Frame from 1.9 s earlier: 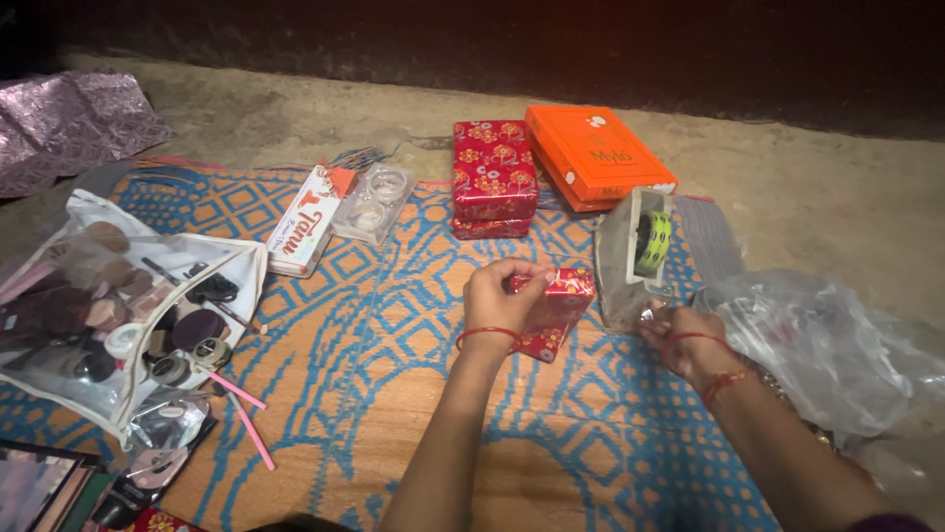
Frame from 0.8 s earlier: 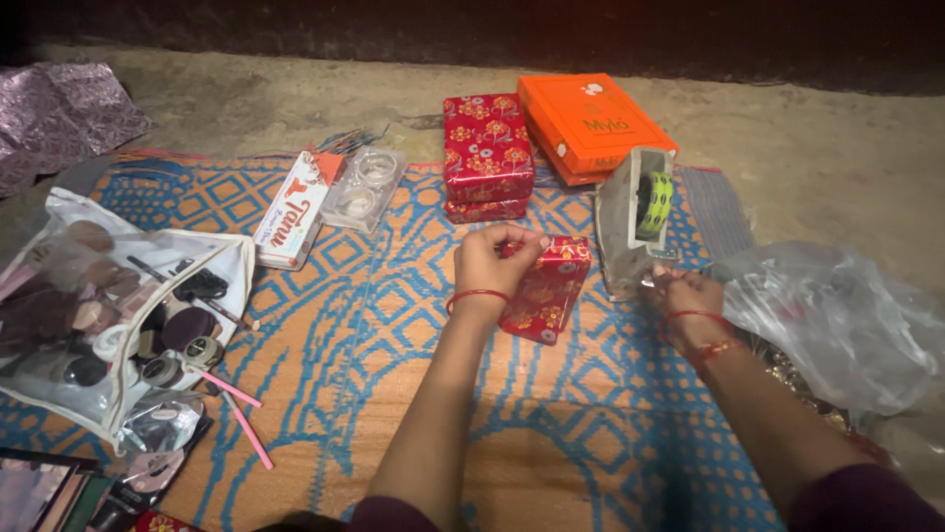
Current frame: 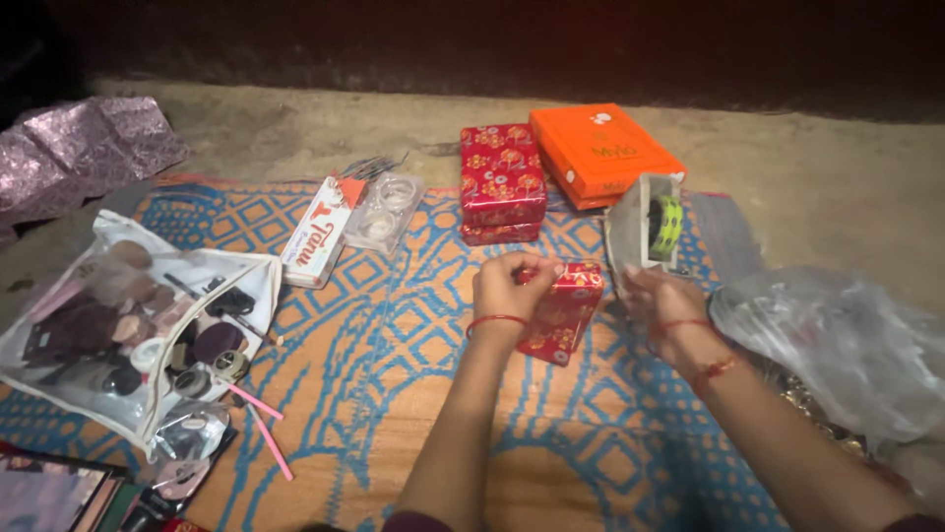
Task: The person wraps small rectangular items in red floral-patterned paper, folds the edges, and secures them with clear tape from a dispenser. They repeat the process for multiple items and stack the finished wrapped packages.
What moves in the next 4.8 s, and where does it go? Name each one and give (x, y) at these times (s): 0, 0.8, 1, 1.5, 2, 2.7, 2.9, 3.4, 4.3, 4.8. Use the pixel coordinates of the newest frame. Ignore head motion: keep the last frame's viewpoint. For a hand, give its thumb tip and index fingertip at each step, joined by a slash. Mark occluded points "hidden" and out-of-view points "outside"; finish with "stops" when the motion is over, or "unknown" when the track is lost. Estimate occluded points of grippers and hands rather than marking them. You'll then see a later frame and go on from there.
right hand: (631, 273)/(624, 276) (583, 268)/(576, 263) (578, 274)/(568, 270) (563, 274)/(565, 275) (563, 271)/(570, 272) (564, 279)/(577, 272) (565, 280)/(576, 273) (562, 276)/(614, 224) (566, 280)/(575, 250) (564, 284)/(564, 278)

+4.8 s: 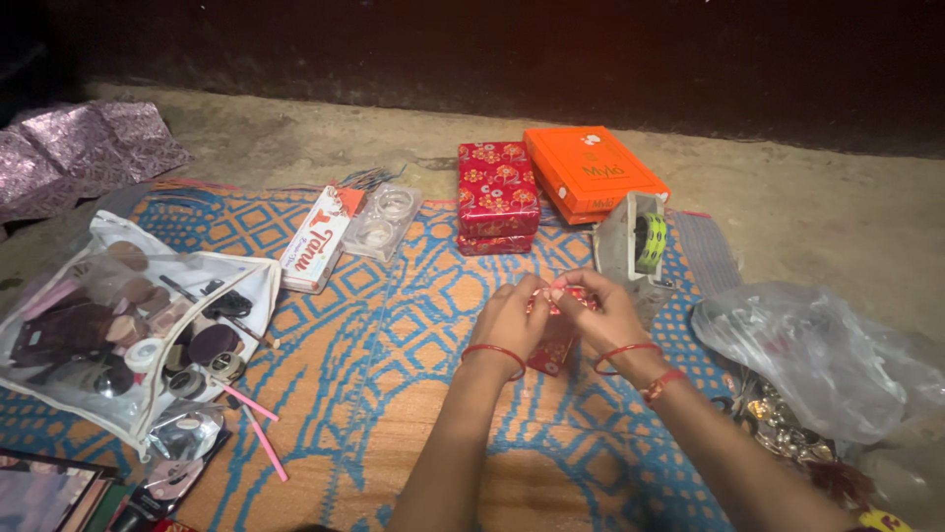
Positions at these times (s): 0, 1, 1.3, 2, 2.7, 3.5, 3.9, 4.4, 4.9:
small box wrapped in red floral paper: (557, 330) (575, 320) (575, 321) (558, 317) (557, 322) (549, 320) stops
left hand: (547, 294)/(542, 290) (565, 305)/(540, 262) (573, 341)/(540, 256) (550, 313)/(503, 263) (523, 310)/(503, 266) (516, 288)/(509, 289) (521, 285)/(525, 278) (518, 282)/(522, 276) (516, 280)/(516, 277)
right hand: (554, 295)/(554, 290) (566, 306)/(589, 259) (570, 303)/(602, 264) (580, 322)/(587, 276) (590, 321)/(586, 290) (591, 294)/(584, 279) (587, 295)/(581, 281) (585, 291)/(580, 279) (589, 286)/(583, 275)

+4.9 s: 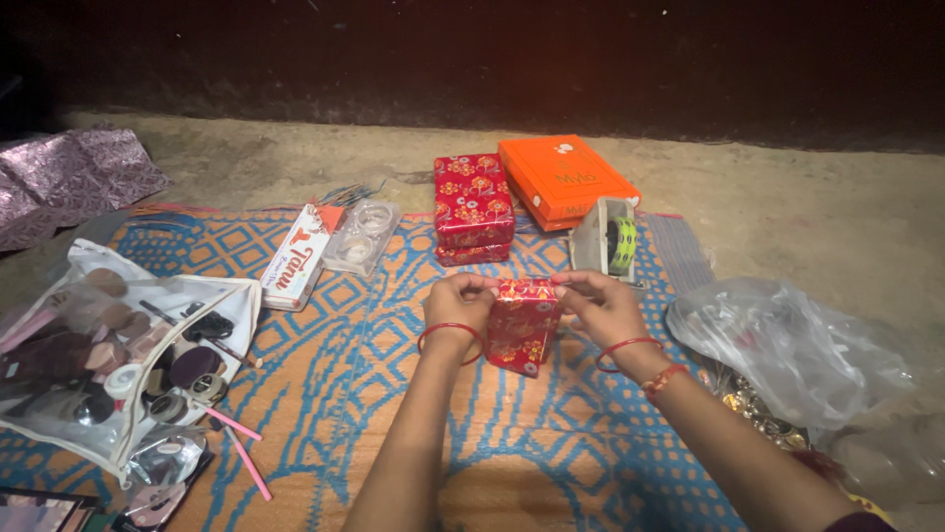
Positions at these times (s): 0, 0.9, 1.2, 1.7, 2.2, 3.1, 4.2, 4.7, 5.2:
right hand: (561, 294)/(556, 285) (652, 287)/(635, 286) (650, 284)/(643, 276) (647, 290)/(645, 298) (640, 302)/(636, 308) (639, 304)/(649, 314) (630, 304)/(636, 314) (592, 311)/(602, 315) (544, 269)/(535, 270)

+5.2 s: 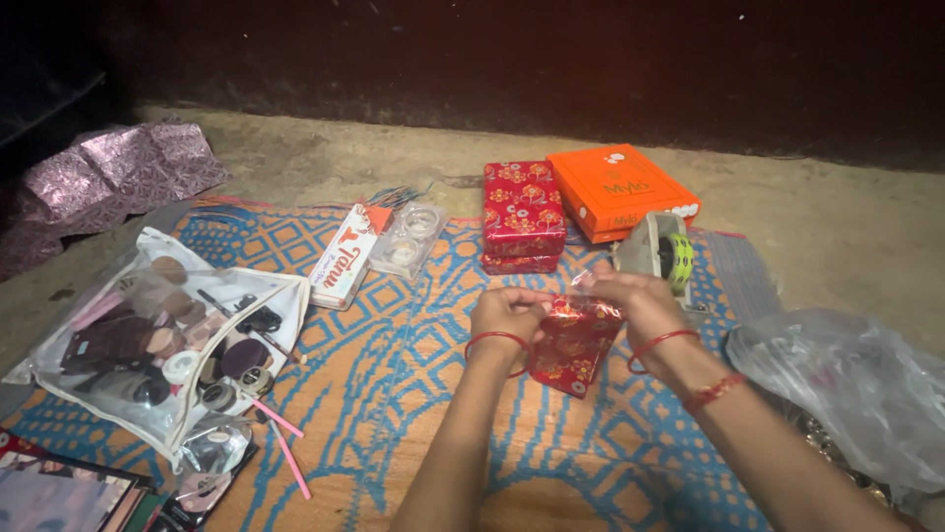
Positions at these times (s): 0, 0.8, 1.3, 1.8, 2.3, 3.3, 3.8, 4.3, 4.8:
small box wrapped in red floral paper: (573, 343) (564, 345) (567, 349) (567, 349) (574, 337) (577, 342) (577, 350) (594, 338) (595, 337)
left hand: (548, 307)/(550, 301) (544, 307)/(531, 296) (545, 313)/(553, 308) (549, 308)/(560, 299) (566, 328)/(565, 300) (568, 311)/(564, 294) (566, 321)/(548, 308) (590, 324)/(593, 278) (585, 321)/(587, 279)
right hand: (596, 282)/(585, 282) (566, 307)/(568, 298) (564, 316)/(570, 300) (560, 326)/(569, 296) (574, 334)/(571, 289) (576, 346)/(575, 311) (570, 355)/(584, 280) (601, 344)/(614, 293) (616, 330)/(616, 307)

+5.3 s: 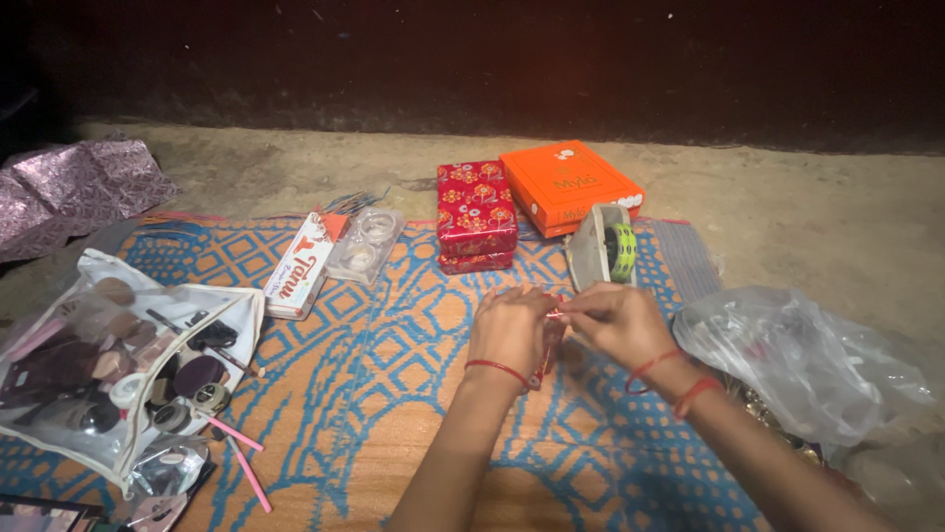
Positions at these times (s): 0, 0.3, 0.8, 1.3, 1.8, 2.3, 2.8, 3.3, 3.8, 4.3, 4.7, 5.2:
small box wrapped in red floral paper: (549, 334) (558, 333) (556, 319) (556, 309) (556, 312) (556, 310) (556, 310) (557, 310) (554, 310) (559, 312) (556, 321) (549, 325)
left hand: (562, 323)/(555, 302) (559, 316)/(559, 311) (558, 328)/(552, 322) (562, 321)/(558, 306) stops
right hand: (566, 316)/(563, 306) (566, 311)/(566, 303) (598, 300)/(595, 307) (644, 287)/(654, 299) (641, 288)/(643, 292) (640, 294)/(640, 298) (633, 312)/(642, 310) (627, 317)/(625, 315) (629, 358)/(633, 360) (597, 292)/(582, 290) (570, 298)/(560, 293) (569, 310)/(561, 303)

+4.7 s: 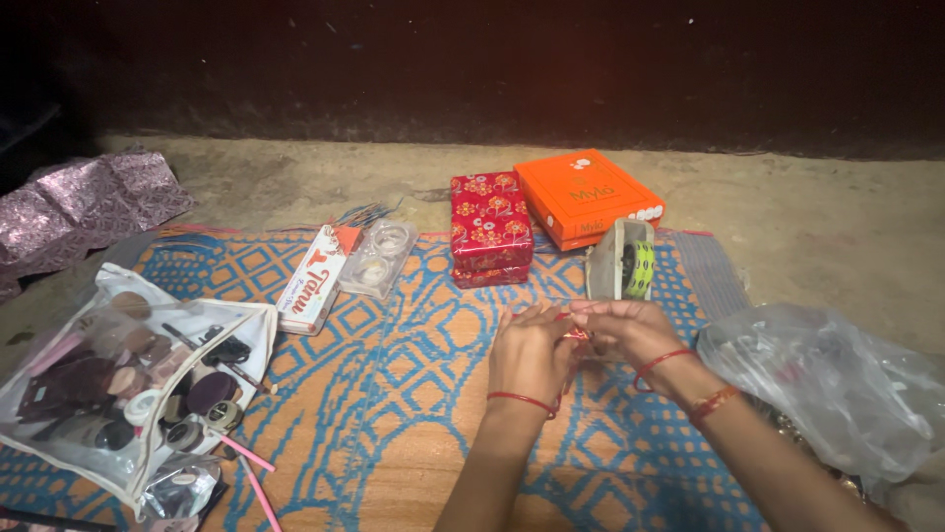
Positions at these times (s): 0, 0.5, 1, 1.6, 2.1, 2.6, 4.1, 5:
small box wrapped in red floral paper: (571, 341) (564, 346) (563, 350) (564, 358) (576, 349) (559, 323) (544, 348) (529, 364)
left hand: (573, 342)/(575, 322) (578, 336)/(570, 325) (570, 349)/(552, 302) (573, 339)/(562, 330) (575, 352)/(567, 322) (540, 328)/(519, 284) (525, 341)/(498, 309) (515, 351)/(490, 325)
right hand: (586, 317)/(575, 311) (584, 330)/(576, 321) (577, 333)/(574, 318) (573, 323)/(603, 302) (585, 306)/(574, 315) (630, 292)/(616, 307) (555, 354)/(569, 323) (555, 359)/(560, 314)

